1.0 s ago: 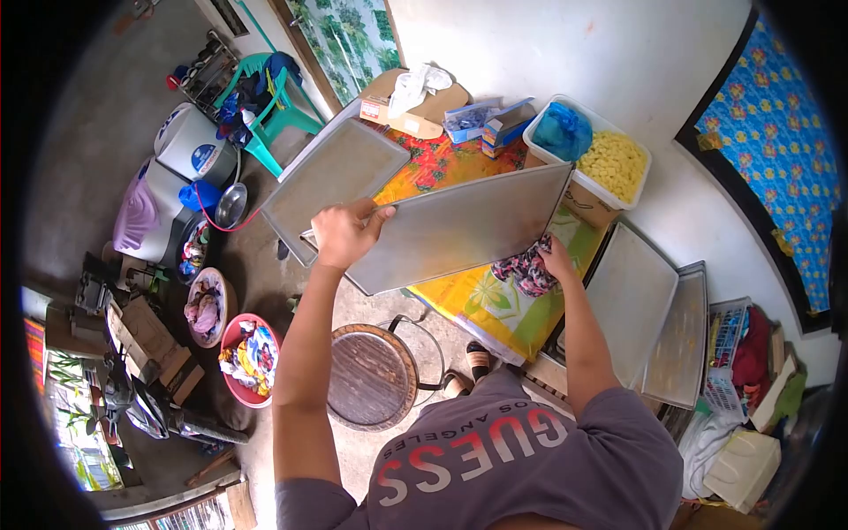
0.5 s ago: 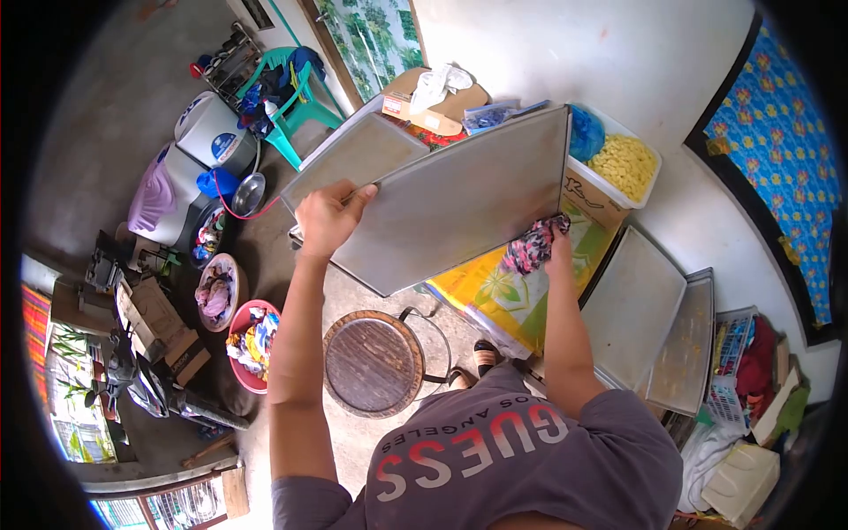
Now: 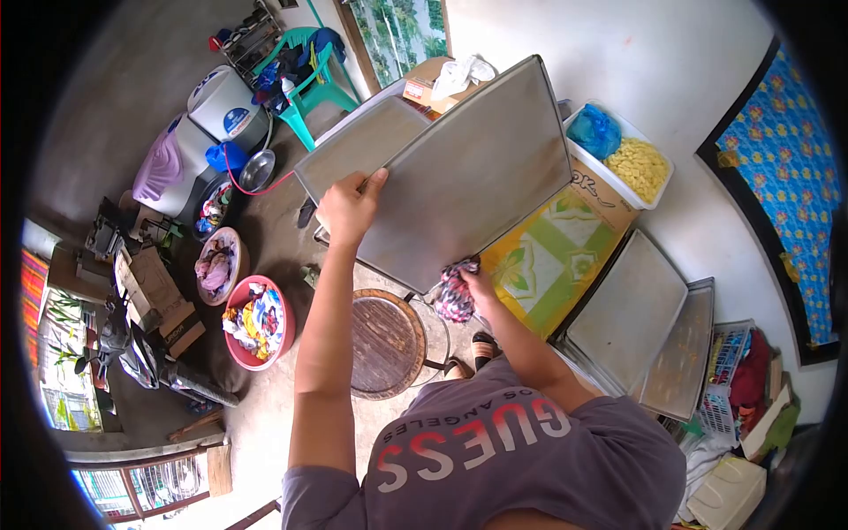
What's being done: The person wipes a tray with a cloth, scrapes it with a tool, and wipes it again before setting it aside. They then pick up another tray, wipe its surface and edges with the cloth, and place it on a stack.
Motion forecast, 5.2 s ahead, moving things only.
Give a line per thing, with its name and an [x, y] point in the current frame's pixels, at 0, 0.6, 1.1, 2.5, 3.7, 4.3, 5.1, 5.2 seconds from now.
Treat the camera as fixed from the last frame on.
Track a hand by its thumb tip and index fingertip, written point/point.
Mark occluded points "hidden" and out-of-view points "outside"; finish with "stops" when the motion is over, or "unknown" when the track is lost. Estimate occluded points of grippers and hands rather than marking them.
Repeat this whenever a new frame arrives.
large metal baking tray: [464, 179] [476, 192] [482, 199] [505, 192] [486, 180] [481, 180] stops
pink and black patterned cloth: [456, 291] [414, 299] [337, 304] [475, 195] [560, 187] [418, 266] [442, 287] [445, 289]
left hand: [385, 173]/[368, 191] [408, 202]/[393, 221] [413, 215]/[397, 231] [453, 172]/[429, 178] [449, 162]/[427, 174] [443, 154]/[427, 167] stops
right hand: [459, 267]/[459, 261] [425, 277]/[413, 279] [341, 306]/[342, 302] [456, 201]/[479, 187] [575, 173]/[591, 170] [439, 243]/[431, 243] [379, 251]/[380, 229] [387, 260]/[388, 239]

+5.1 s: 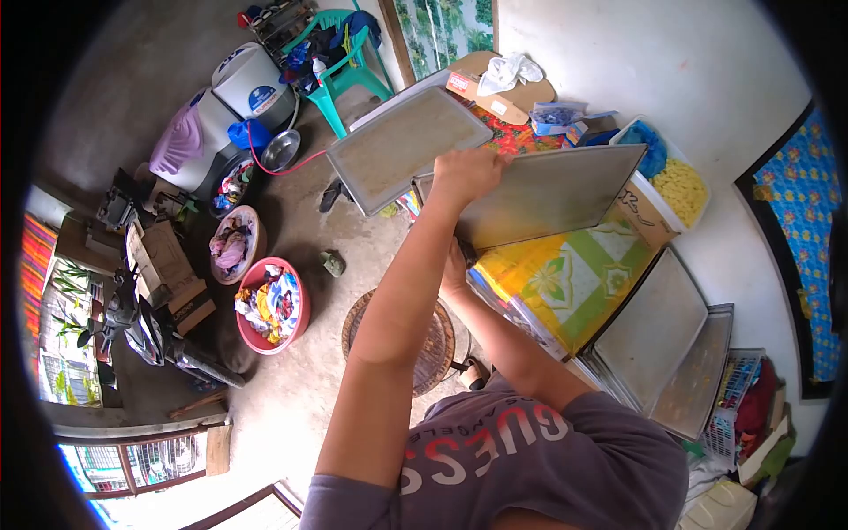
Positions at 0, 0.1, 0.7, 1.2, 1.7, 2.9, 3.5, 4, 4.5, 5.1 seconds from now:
large metal baking tray: [541, 193] [542, 194] [566, 214] [548, 295] [533, 282] [537, 279] [538, 281] [537, 281] [523, 276] [438, 237]
pink and black patterned cloth: [482, 291] [484, 293] [505, 315] [658, 338] [623, 294] [536, 247] [491, 236] [511, 247] [595, 236] [597, 249]
left hand: [508, 157]/[492, 166] [508, 157]/[491, 167] [516, 218]/[500, 214] [521, 352]/[525, 342] [514, 345]/[512, 327] [480, 310]/[473, 300] [446, 310]/[461, 317] [464, 301]/[467, 304] [454, 295]/[460, 301] [358, 282]/[363, 284]
right hand: [423, 250]/[427, 227] [427, 258]/[431, 237] [519, 299]/[516, 290] [682, 326]/[681, 319] [645, 276]/[645, 272] [541, 237]/[552, 218] [481, 251]/[480, 231] [501, 262]/[498, 243] [600, 242]/[606, 223] [543, 226]/[540, 223]

